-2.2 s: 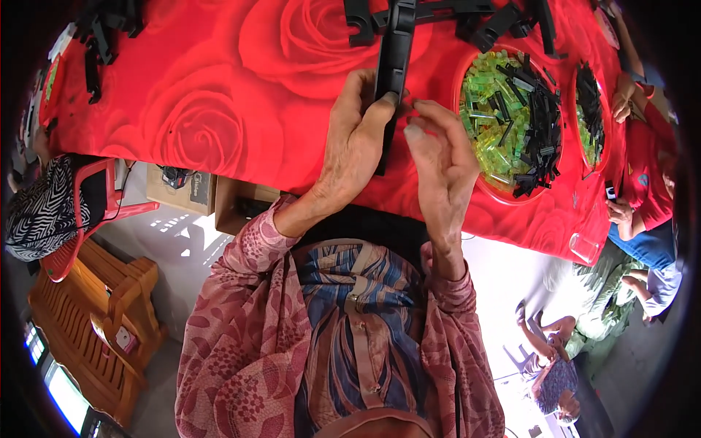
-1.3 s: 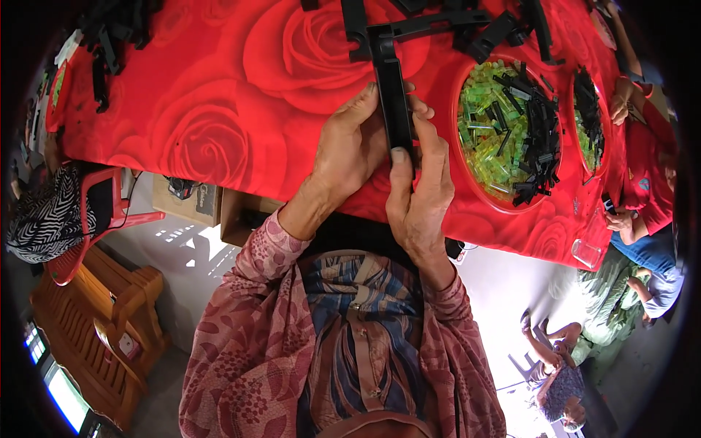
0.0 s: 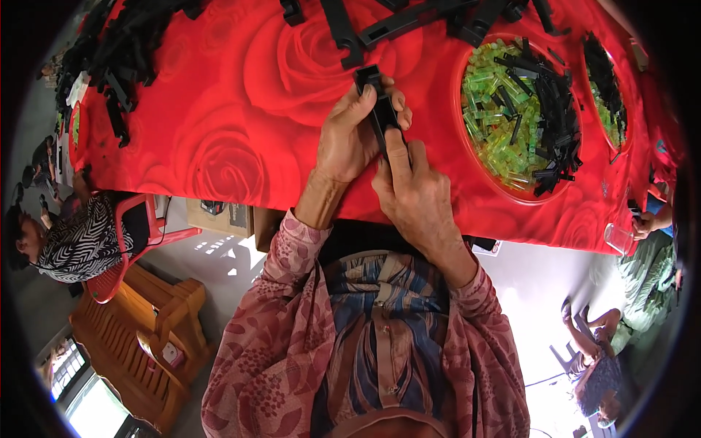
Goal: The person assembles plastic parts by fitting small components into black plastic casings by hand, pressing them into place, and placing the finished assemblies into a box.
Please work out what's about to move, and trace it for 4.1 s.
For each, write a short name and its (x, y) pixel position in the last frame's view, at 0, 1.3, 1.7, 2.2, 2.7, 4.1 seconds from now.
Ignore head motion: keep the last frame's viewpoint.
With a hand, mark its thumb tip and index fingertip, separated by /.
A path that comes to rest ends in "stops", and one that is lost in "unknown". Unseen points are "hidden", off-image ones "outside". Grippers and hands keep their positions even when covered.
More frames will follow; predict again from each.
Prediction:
long black plastic casing: (386, 129) (399, 149) (399, 156) (399, 167) (399, 167) (381, 145)
left hand: (364, 83)/(391, 81) (377, 83)/(411, 84) (402, 98)/(420, 103) (416, 97)/(422, 107) (420, 92)/(422, 105) (350, 176)/(312, 155)
right hand: (386, 168)/(391, 129) (419, 175)/(412, 146) (417, 164)/(406, 134) (419, 157)/(412, 127) (418, 151)/(410, 124) (429, 128)/(451, 108)

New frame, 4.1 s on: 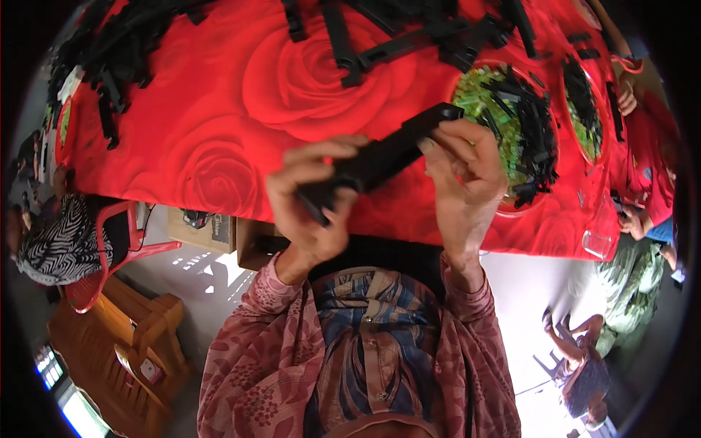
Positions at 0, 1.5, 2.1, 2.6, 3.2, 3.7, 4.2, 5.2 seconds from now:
long black plastic casing: (381, 160) (365, 156) (371, 162) (377, 163) (378, 157) (244, 215) (282, 236) hidden
left hand: (355, 187)/(321, 165) (348, 186)/(336, 162) (364, 183)/(350, 167) (373, 190)/(360, 164) (379, 178)/(363, 160) (260, 247)/(239, 232) (291, 235)/(293, 241) (281, 226)/(287, 230)
right hand: (423, 146)/(443, 128) (392, 147)/(391, 132) (386, 146)/(389, 124) (393, 154)/(390, 140) (408, 187)/(401, 178) (410, 186)/(401, 179) (405, 188)/(395, 180) (409, 200)/(401, 186)

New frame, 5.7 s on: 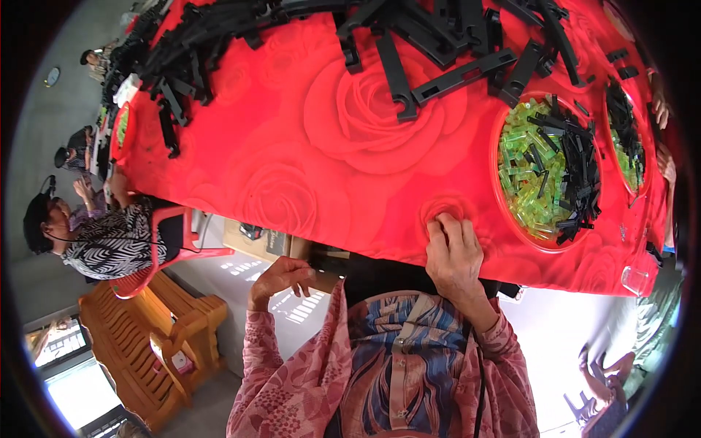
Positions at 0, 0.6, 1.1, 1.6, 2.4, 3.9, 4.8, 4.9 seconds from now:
long black plastic casing: (394, 72) (385, 59) (375, 135) (412, 174) (437, 184) (434, 190) (432, 203) (431, 205)
left hand: (311, 272)/(313, 280) (402, 62)/(364, 47) (371, 135)/(364, 116) (405, 194)/(418, 170) (398, 238)/(396, 212) (435, 217)/(420, 191) (426, 240)/(413, 211) (426, 239)/(414, 210)
right hand: (435, 237)/(436, 223) (430, 239)/(429, 219) (433, 239)/(434, 221) (439, 232)/(438, 221) (441, 237)/(441, 224) (514, 187)/(511, 172) (442, 190)/(445, 187) (440, 192)/(442, 191)

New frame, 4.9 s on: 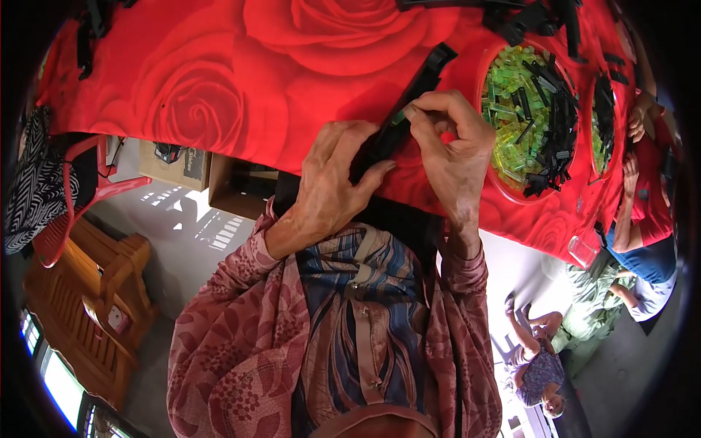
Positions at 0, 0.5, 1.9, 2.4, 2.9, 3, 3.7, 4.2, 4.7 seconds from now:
long black plastic casing: (396, 124) (396, 125) (406, 103) (399, 98) (392, 98) (393, 99) (388, 99) (383, 101) (385, 128)
small green level vial: (399, 116) (399, 117) hidden hidden hidden hidden hidden (381, 99) (385, 127)
left hand: (383, 164)/(374, 127) (384, 165)/(374, 129) (378, 164)/(403, 107) (375, 164)/(397, 100) (377, 164)/(392, 103) (379, 165)/(396, 105) (374, 164)/(386, 108) (375, 158)/(379, 114) (330, 131)/(359, 98)
right hand: (413, 110)/(418, 109) (411, 111)/(416, 110) (455, 135)/(456, 108) (423, 158)/(427, 136) (418, 159)/(424, 135) (417, 159)/(423, 135) (415, 157)/(421, 135) (412, 157)/(421, 134) (433, 162)/(441, 149)

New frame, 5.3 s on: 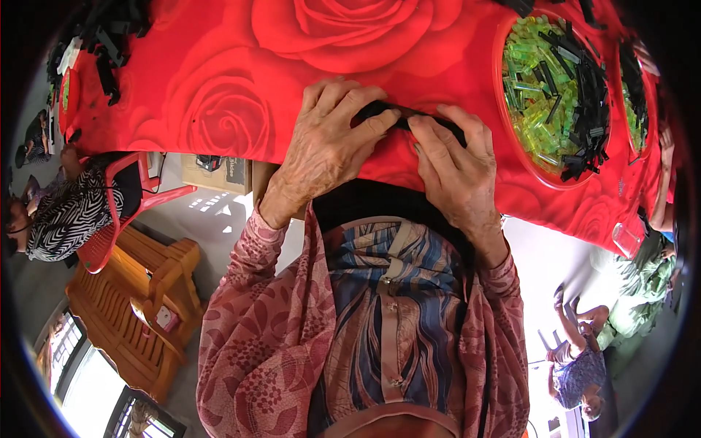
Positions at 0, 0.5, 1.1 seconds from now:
long black plastic casing: (402, 117) (406, 116) (416, 123)
right hand: (424, 148)/(419, 120) (424, 152)/(413, 121) (463, 155)/(470, 134)

